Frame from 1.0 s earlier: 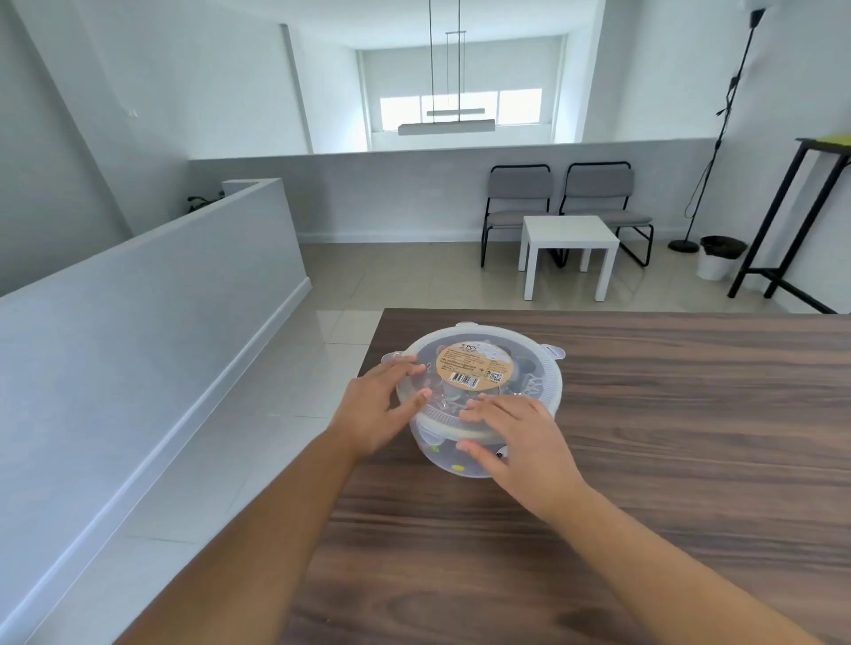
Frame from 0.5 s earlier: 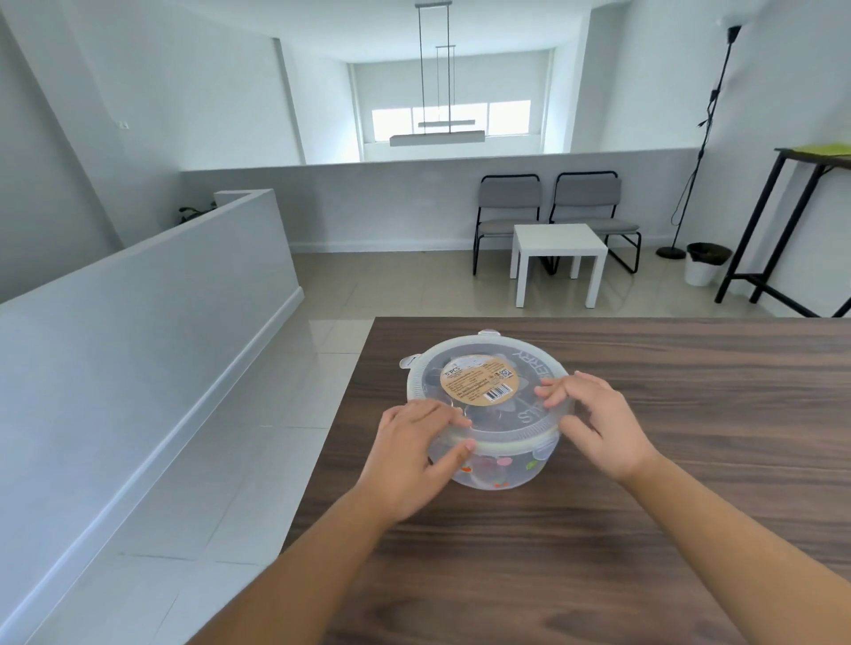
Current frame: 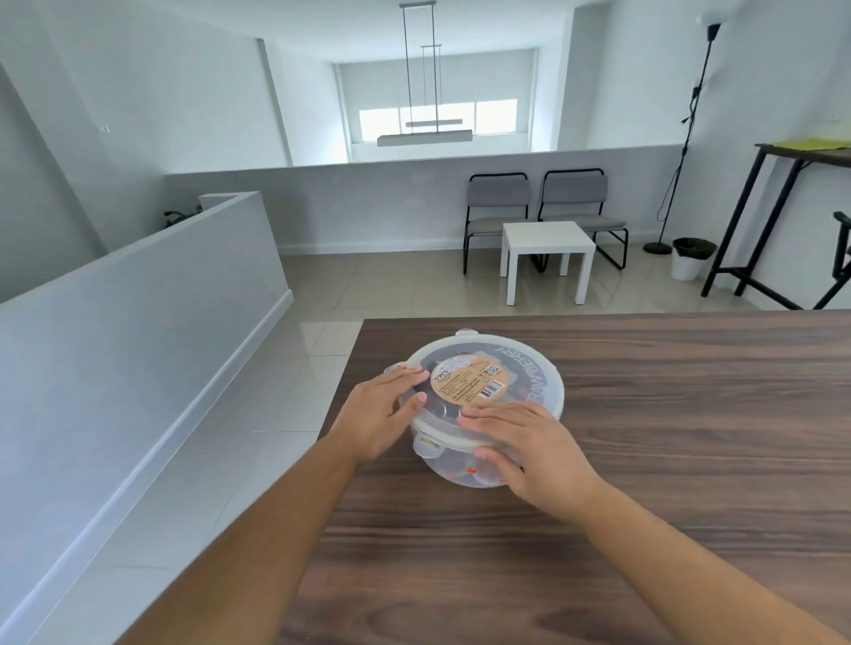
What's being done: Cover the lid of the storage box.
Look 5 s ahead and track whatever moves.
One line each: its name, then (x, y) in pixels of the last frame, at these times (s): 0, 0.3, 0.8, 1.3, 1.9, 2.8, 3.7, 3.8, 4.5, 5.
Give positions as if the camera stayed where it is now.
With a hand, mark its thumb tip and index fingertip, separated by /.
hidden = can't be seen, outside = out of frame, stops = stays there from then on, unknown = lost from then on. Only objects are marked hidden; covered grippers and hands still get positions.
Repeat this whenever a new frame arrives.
left hand: (420, 392)/(426, 370) (449, 432)/(448, 398) (411, 420)/(422, 391) (419, 430)/(423, 393) (424, 436)/(421, 399) (424, 416)/(421, 381) (443, 446)/(448, 412) (446, 447)/(447, 414) (455, 442)/(451, 414) (448, 390)/(426, 356)
right hand: (477, 450)/(460, 422) (548, 419)/(523, 399) (525, 432)/(512, 408) (523, 437)/(515, 408) (502, 448)/(510, 409) (510, 411)/(487, 394) (528, 435)/(514, 395) (527, 434)/(515, 393) (522, 439)/(513, 398) (504, 389)/(523, 354)

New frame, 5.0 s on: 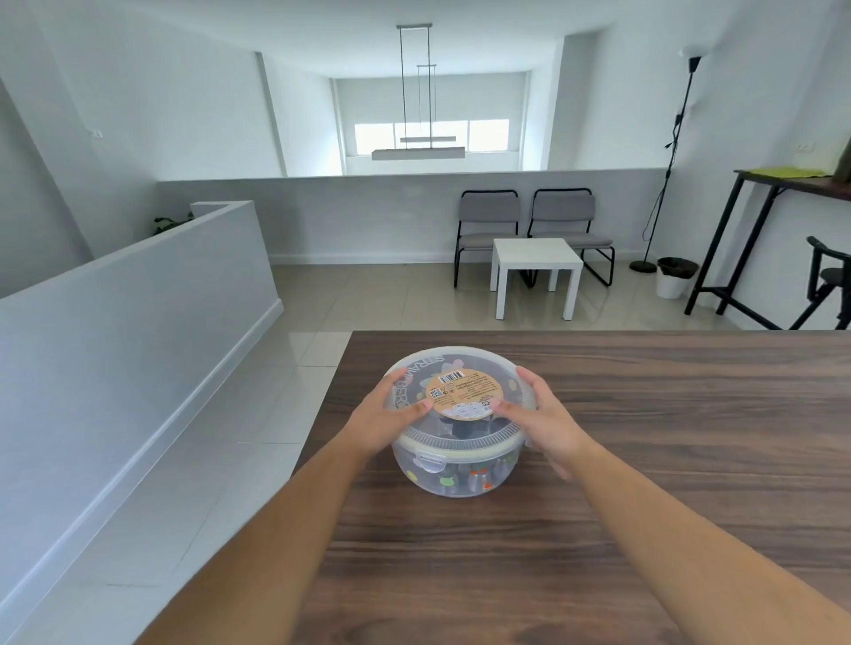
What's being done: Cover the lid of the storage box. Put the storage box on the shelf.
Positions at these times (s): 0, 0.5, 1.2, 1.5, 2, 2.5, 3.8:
round clear plastic storage box with lid: (457, 418) (457, 414) outside hidden hidden hidden hidden
left hand: (433, 402)/(412, 369) (428, 400)/(410, 369) outside unknown
right hand: (488, 402)/(507, 368) (489, 399)/(504, 372) outside/(59, 526) unknown

